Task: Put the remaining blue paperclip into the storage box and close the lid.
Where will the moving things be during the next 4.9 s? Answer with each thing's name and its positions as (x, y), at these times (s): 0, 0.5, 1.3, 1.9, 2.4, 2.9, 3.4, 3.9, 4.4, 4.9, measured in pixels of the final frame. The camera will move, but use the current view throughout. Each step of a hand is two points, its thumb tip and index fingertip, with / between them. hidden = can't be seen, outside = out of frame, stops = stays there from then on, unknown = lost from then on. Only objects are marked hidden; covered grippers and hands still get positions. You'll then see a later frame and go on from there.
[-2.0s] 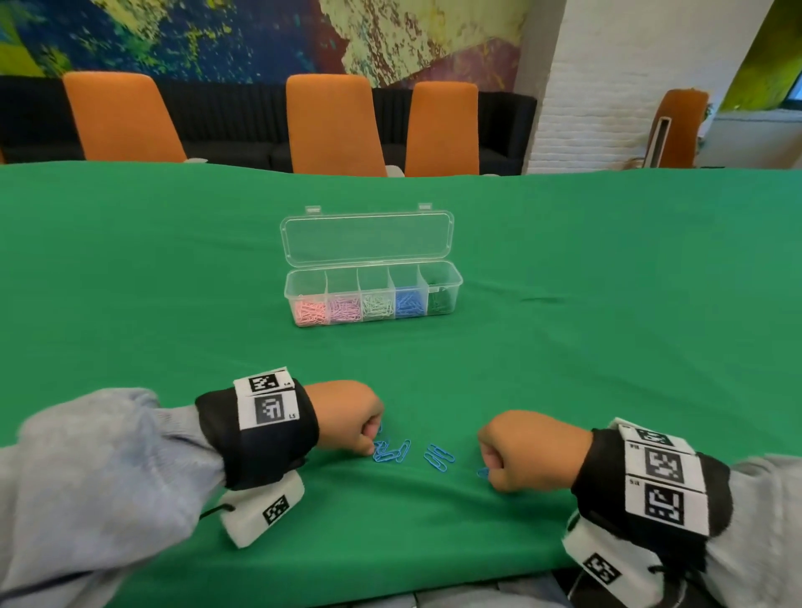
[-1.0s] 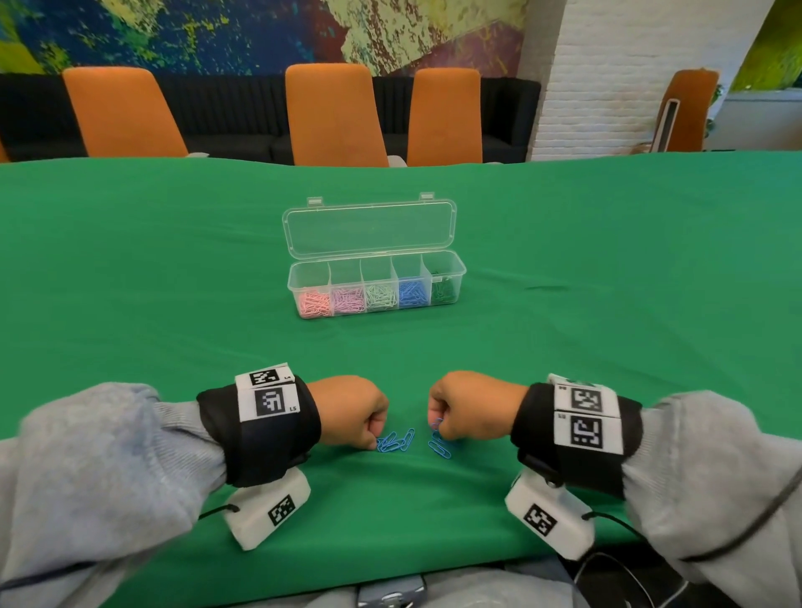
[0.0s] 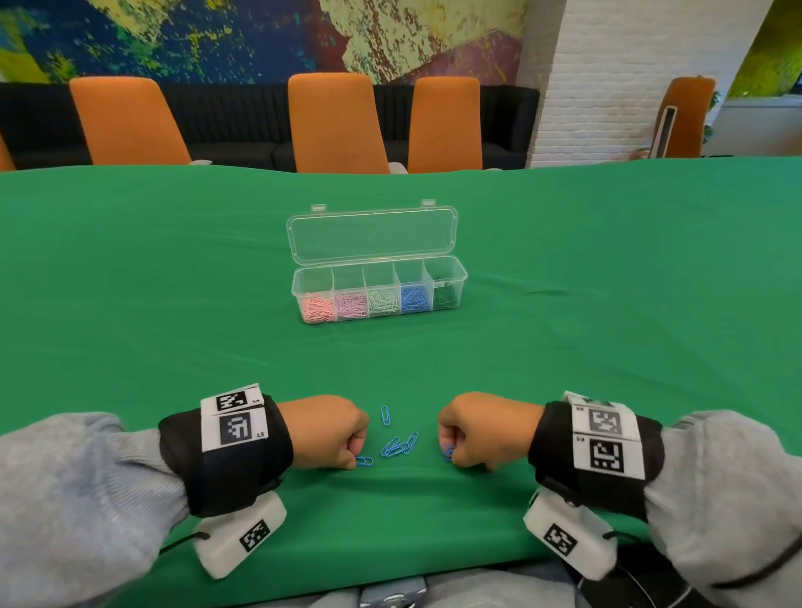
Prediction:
small bunch of blue paperclips: (447, 451) (408, 288) hidden hidden hidden hidden hidden hidden hidden hidden
blue paperclip: (363, 461) (359, 433) hidden hidden hidden hidden hidden hidden hidden hidden
blue paperclip: (386, 415) (386, 415) (386, 415) (378, 424) (372, 432) hidden hidden hidden hidden hidden
small cluster of blue paperclips: (393, 449) (393, 449) (393, 449) (393, 449) (393, 449) (416, 454) (417, 469) hidden hidden hidden
blue paperclip: (411, 443) (411, 443) (411, 443) (419, 450) (426, 456) (439, 444) (461, 363) hidden hidden hidden
left hand: (358, 454)/(358, 445) (352, 435)/(348, 429) (407, 258)/(403, 264) (371, 407)/(392, 396) (364, 424)/(370, 422) (411, 444)/(417, 437) (405, 460)/(392, 458) (404, 275)/(398, 281) (402, 251)/(396, 257) (330, 230)/(344, 209)
right hand: (457, 452)/(451, 459) (407, 293)/(409, 291) (449, 263)/(447, 259) (401, 451)/(386, 435) (434, 451)/(428, 451) (450, 440)/(435, 441) (467, 374)/(466, 371) (417, 250)/(418, 250) (453, 222)/(447, 221) (411, 232)/(399, 200)

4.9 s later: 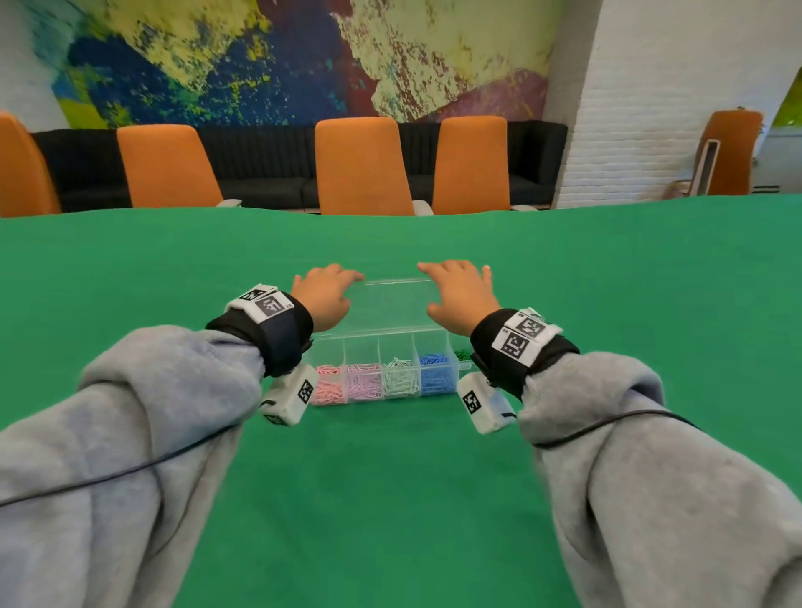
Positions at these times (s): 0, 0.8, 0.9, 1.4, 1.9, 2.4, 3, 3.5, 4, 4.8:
clear plastic storage box with hinged lid: (383, 347) (407, 360) (406, 359) (406, 362) (406, 362) (409, 362) (404, 360) stops
left hand: (342, 300)/(359, 275) (346, 389)/(375, 345) (345, 388)/(375, 346) (340, 383)/(376, 348) (341, 394)/(374, 332) (342, 393)/(370, 320) (319, 368)/(319, 369) (330, 383)/(341, 395) (336, 384)/(339, 397) (347, 385)/(344, 411)
right hand: (433, 304)/(421, 265) (421, 402)/(386, 350) (423, 402)/(386, 348) (408, 410)/(375, 350) (420, 416)/(376, 350) (428, 410)/(376, 351) (425, 408)/(376, 351) (423, 410)/(376, 351) (424, 408)/(376, 352) (429, 395)/(376, 351)

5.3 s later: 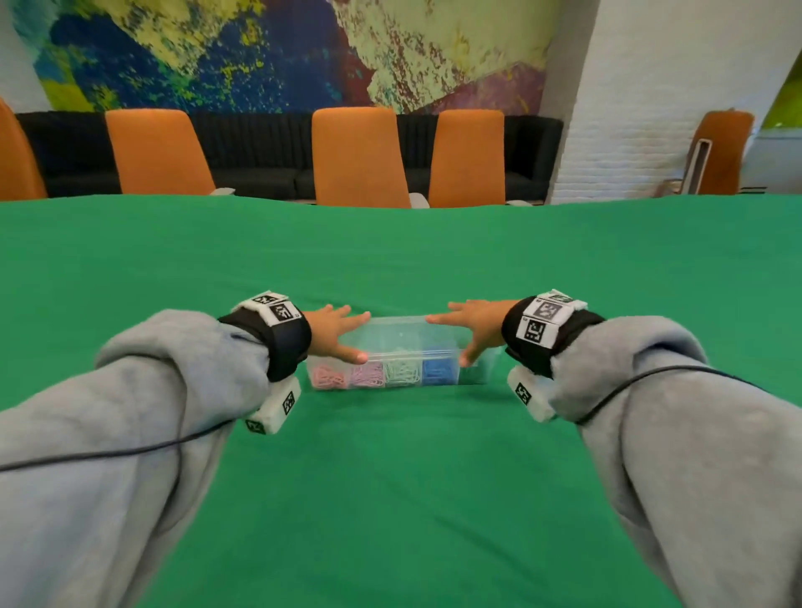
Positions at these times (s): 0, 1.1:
left hand: (381, 364)/(368, 310) (353, 388)/(368, 316)
right hand: (463, 364)/(429, 313) (456, 382)/(424, 315)

